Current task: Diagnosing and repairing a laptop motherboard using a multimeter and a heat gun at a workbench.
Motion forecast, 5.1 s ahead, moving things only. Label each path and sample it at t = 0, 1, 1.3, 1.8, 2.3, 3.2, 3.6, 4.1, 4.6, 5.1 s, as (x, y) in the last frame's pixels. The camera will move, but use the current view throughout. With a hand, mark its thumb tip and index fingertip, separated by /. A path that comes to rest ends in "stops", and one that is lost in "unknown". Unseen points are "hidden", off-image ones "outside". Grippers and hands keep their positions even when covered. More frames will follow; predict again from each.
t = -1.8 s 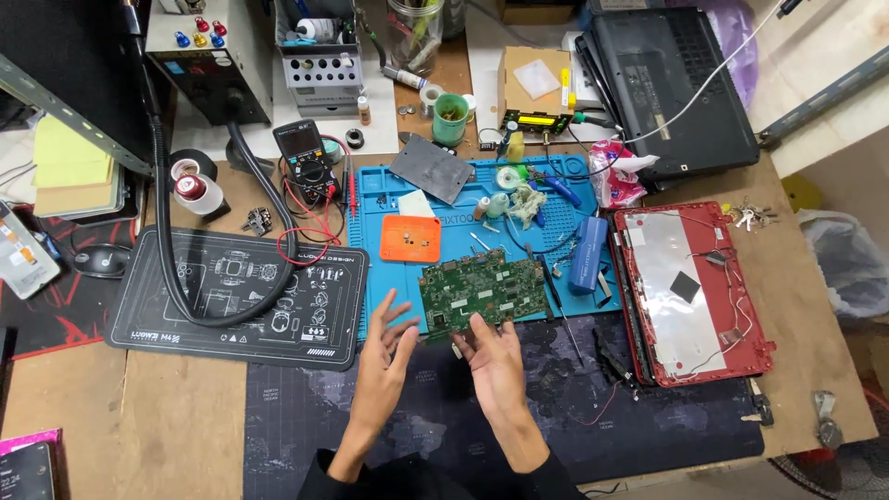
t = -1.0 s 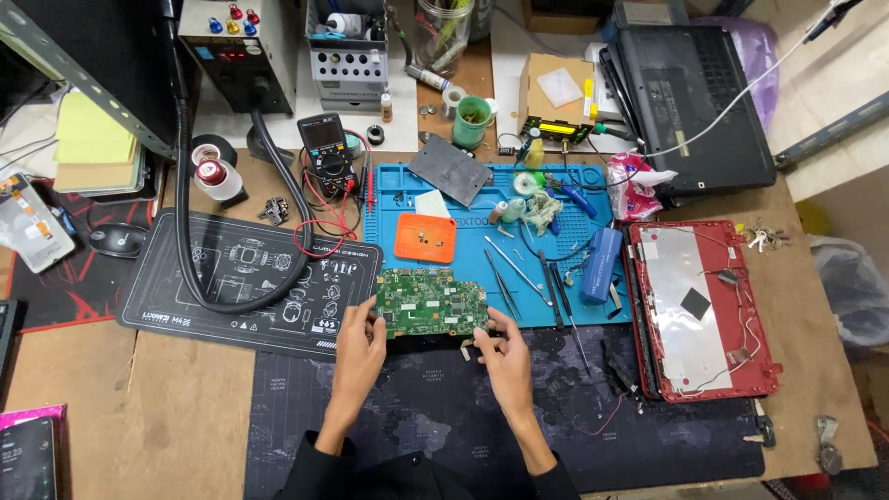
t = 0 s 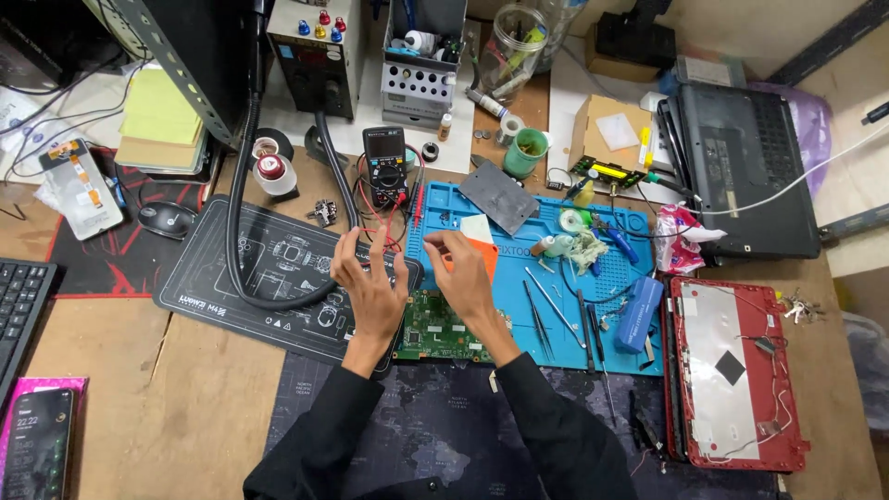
left hand: (396, 251)/(384, 227) (377, 205)/(369, 183) (374, 207)/(371, 186) (375, 209)/(371, 187) (376, 208)/(371, 187) (372, 207)/(371, 189) (373, 207)/(372, 191) stops
right hand: (425, 244)/(424, 238) (393, 183)/(399, 173) (392, 181)/(398, 174) (389, 180)/(398, 181) (388, 182)/(399, 183) stops

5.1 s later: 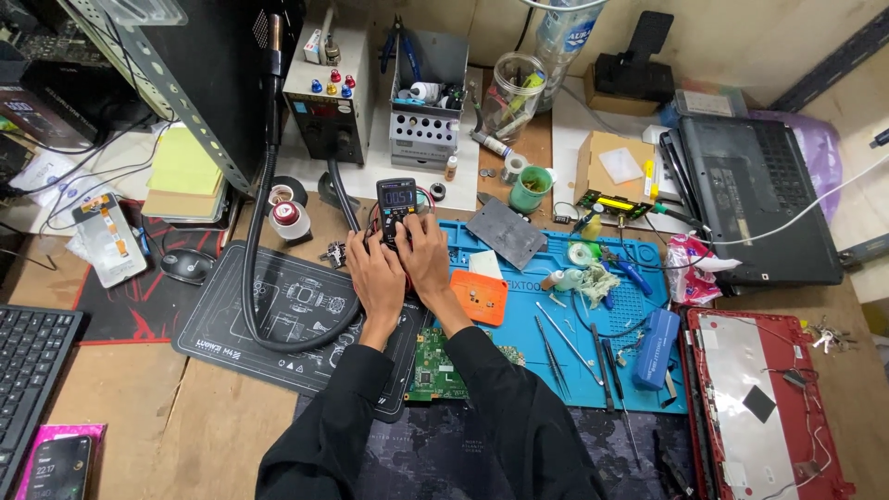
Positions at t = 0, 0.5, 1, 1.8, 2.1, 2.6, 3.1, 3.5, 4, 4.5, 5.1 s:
red multimeter probe: hidden hidden hidden hidden hidden (432, 229) (433, 222) (446, 202) (398, 189) (444, 307) (477, 400)
black multimeter probe: hidden hidden hidden hidden hidden hidden hidden (443, 198) (395, 185) (450, 306) (483, 418)
left hand: (380, 248)/(382, 236) (381, 249)/(383, 235) (382, 250)/(383, 234) (383, 249)/(381, 234) (384, 250)/(380, 234) (382, 254)/(377, 231) (384, 255)/(375, 228) (382, 254)/(374, 228) (377, 252)/(350, 221) (382, 259)/(374, 238) (349, 402)/(376, 374)
right hand: (397, 225)/(404, 228) (399, 225)/(405, 231) (399, 224)/(407, 233) (401, 223)/(405, 214) (417, 223)/(414, 211) (424, 228)/(435, 215) (426, 232)/(441, 219) (440, 203)/(446, 199) (400, 197)/(391, 192) (450, 304)/(431, 296) (481, 423)/(463, 424)

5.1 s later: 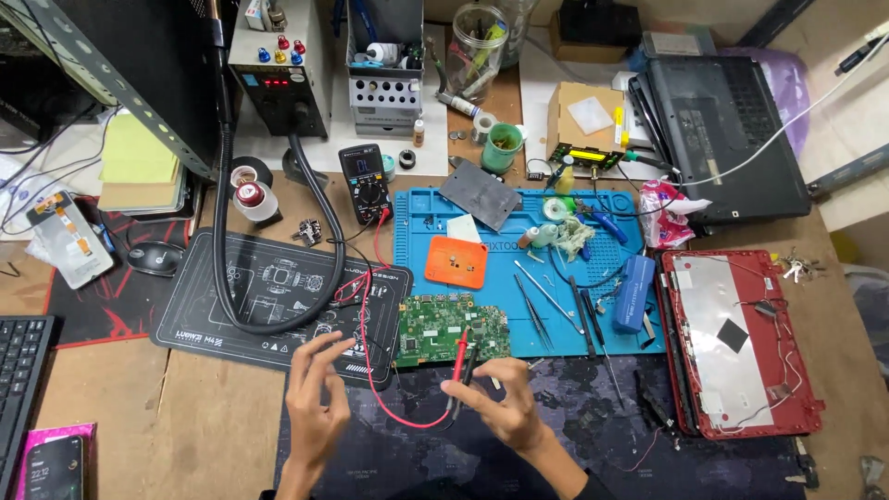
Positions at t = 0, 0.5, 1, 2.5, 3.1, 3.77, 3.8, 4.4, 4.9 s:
red multimeter probe: (460, 357) (435, 369) (403, 284) (419, 280) stops
black multimeter probe: (467, 374) (449, 380) (474, 294) (469, 277) stops
left hand: (334, 372)/(358, 342) (431, 371)/(434, 358) (415, 282)/(420, 267) (423, 277)/(425, 278) stops
right hand: (466, 378)/(447, 380) (451, 403)/(439, 394) (471, 297)/(465, 281) (458, 275)/(453, 275) stops

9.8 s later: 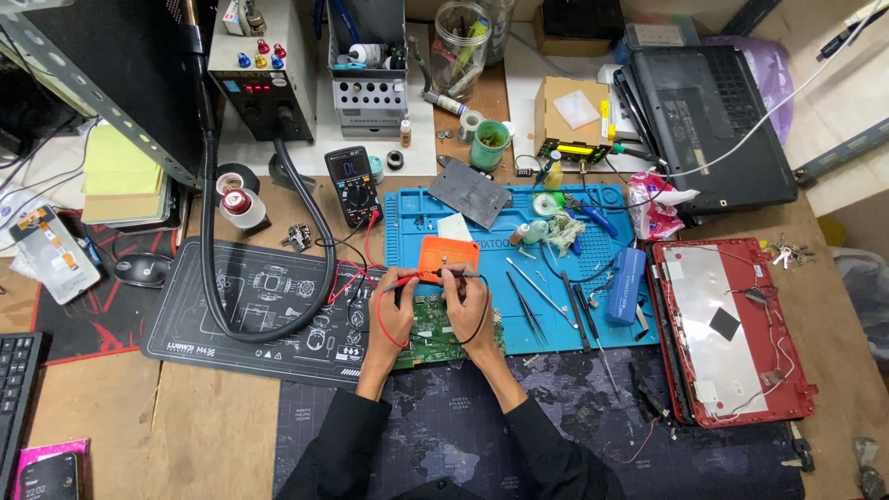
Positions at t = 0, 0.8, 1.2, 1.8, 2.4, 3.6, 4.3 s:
red multimeter probe: (406, 279) (405, 281) (383, 281) (352, 267) (355, 248) (365, 260) (397, 269)
black multimeter probe: (461, 274) (461, 273) (463, 278) (434, 244) (392, 183) (429, 224) (458, 255)
left hand: (415, 277)/(417, 275) (415, 278)/(417, 276) (392, 272)/(397, 266) (359, 259)/(359, 236) (358, 254)/(354, 228) (375, 255)/(371, 233) (413, 268)/(417, 267)
right hand: (447, 271)/(442, 273) (449, 272)/(442, 272) (452, 274)/(444, 272) (419, 226)/(414, 249) (364, 182)/(368, 174) (440, 187)/(413, 213) (443, 261)/(437, 261)

